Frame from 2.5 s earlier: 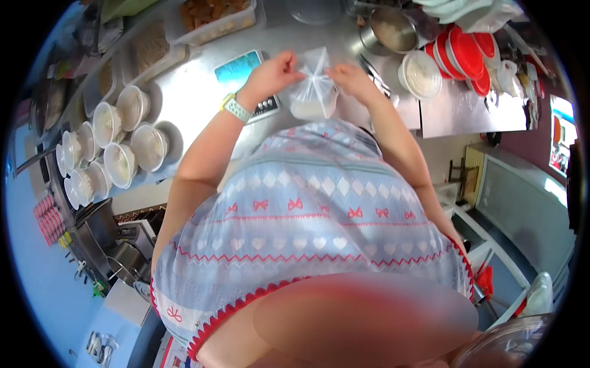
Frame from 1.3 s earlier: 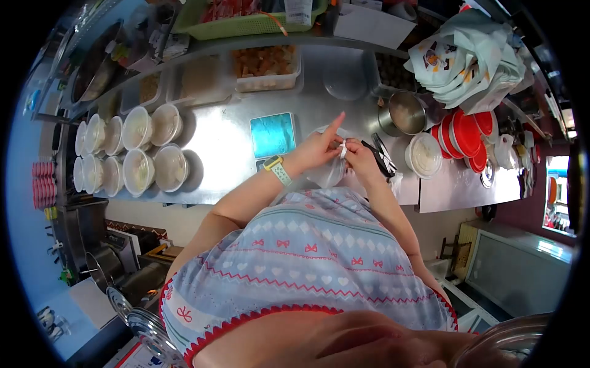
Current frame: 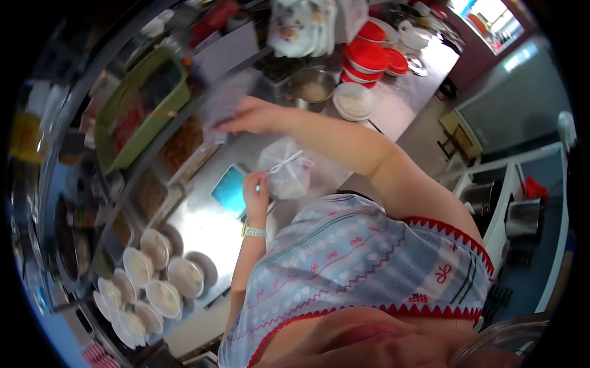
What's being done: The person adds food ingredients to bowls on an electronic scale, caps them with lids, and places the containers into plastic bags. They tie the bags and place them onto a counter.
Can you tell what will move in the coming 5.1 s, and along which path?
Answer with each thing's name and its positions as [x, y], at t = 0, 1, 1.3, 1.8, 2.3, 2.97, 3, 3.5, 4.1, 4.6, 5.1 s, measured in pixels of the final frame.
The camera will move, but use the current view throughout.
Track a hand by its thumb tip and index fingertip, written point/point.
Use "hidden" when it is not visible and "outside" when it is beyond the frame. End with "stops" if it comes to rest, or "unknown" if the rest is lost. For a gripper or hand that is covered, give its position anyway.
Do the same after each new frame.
translucent plastic bag with food container: [286, 169] [295, 160] [295, 160] [289, 162] [291, 165] [287, 169] [287, 169] [286, 169] [285, 170] [289, 175] [294, 167]
long printed paper receipt: [228, 103] outside outside [399, 5] [295, 191] [296, 191] [297, 190] [293, 191] [289, 188] [292, 190] [299, 183]
black stapler: [318, 136] [318, 136] [318, 136] [318, 136] [318, 136] [318, 136] [318, 136] [318, 136] [322, 125] [275, 162] [283, 152]
left hand: [264, 177]/[265, 175] [283, 181]/[278, 179] [283, 180]/[277, 179] [272, 181]/[267, 180] [273, 188]/[271, 181] [279, 190]/[268, 183] [280, 190]/[267, 183] [275, 189]/[269, 183] [272, 186]/[267, 184] [276, 184]/[272, 182] [284, 171]/[281, 169]
right hand: [224, 133]/[217, 129] outside outside [387, 16]/[385, 15] [307, 198]/[311, 200] [305, 199]/[308, 199] [306, 199]/[308, 199] [318, 195]/[318, 193] [315, 127]/[314, 110] [262, 157]/[259, 149] [266, 139]/[267, 139]

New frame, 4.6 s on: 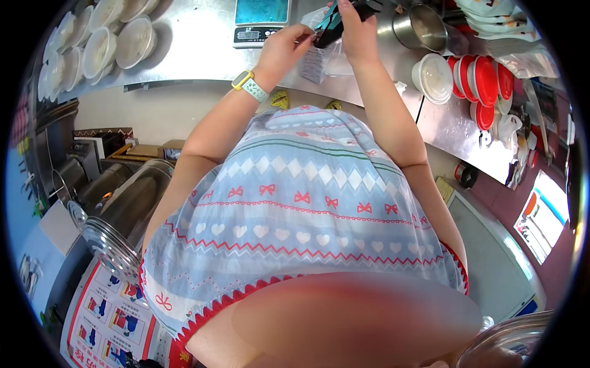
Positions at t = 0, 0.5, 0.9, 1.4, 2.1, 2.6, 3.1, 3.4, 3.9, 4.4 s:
translucent plastic bag with food container: [332, 46] [343, 47] [350, 43] [338, 40] [351, 43] [348, 41] [351, 43] [345, 43] [366, 72] [480, 92]
long printed paper receipt: [313, 63] [328, 65] [326, 50] [343, 14] hidden hidden hidden hidden hidden hidden
black stapler: [339, 22] [353, 28] [414, 53] [375, 53] [375, 53] [375, 53] [375, 53] [375, 53] [375, 53] hidden
small folded paper receipt: hidden hidden hidden hidden hidden [550, 87] [555, 104] [537, 139] [473, 198] [466, 187]
left hand: [311, 39]/[310, 34] [332, 40]/[332, 35] [314, 35]/[316, 27] [327, 53]/[338, 34] [355, 31]/[359, 17] [354, 39]/[357, 28] [358, 29]/[356, 25] [344, 21]/[340, 16] [382, 39]/[371, 25] [503, 71]/[507, 67]
right hand: [339, 2]/outside [359, 0]/[358, 3] [415, 34]/[420, 36] [441, 53]/[444, 44] unknown

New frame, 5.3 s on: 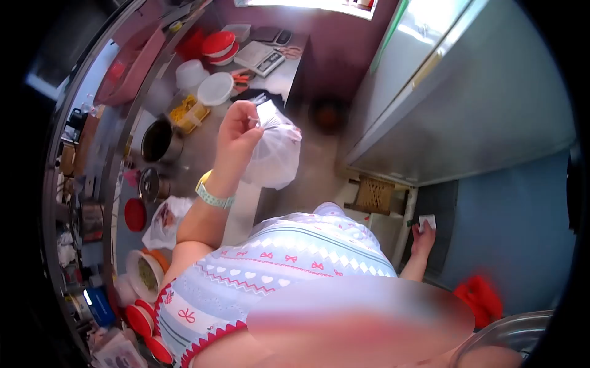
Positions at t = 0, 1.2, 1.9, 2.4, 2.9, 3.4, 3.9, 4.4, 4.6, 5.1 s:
translucent plastic bag with food container: [270, 150] hidden outside outside outside outside outside hidden hidden hidden
small folded paper receipt: [427, 223] hidden hidden hidden hidden hidden hidden hidden [321, 258] [321, 323]

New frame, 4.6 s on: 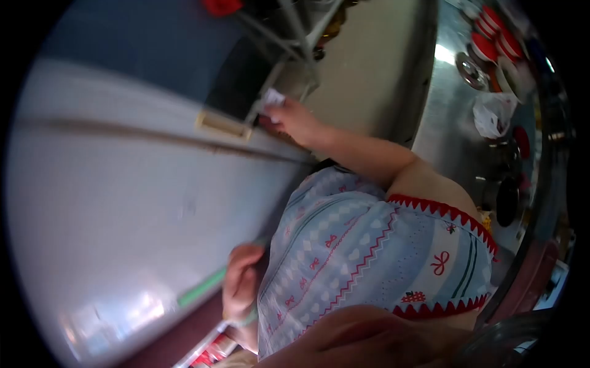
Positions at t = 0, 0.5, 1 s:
small folded paper receipt: [272, 100] [284, 22] outside
left hand: [248, 280]/[254, 266] [253, 48]/[261, 37] outside
right hand: [261, 115]/[257, 113] [268, 40]/[263, 40] outside

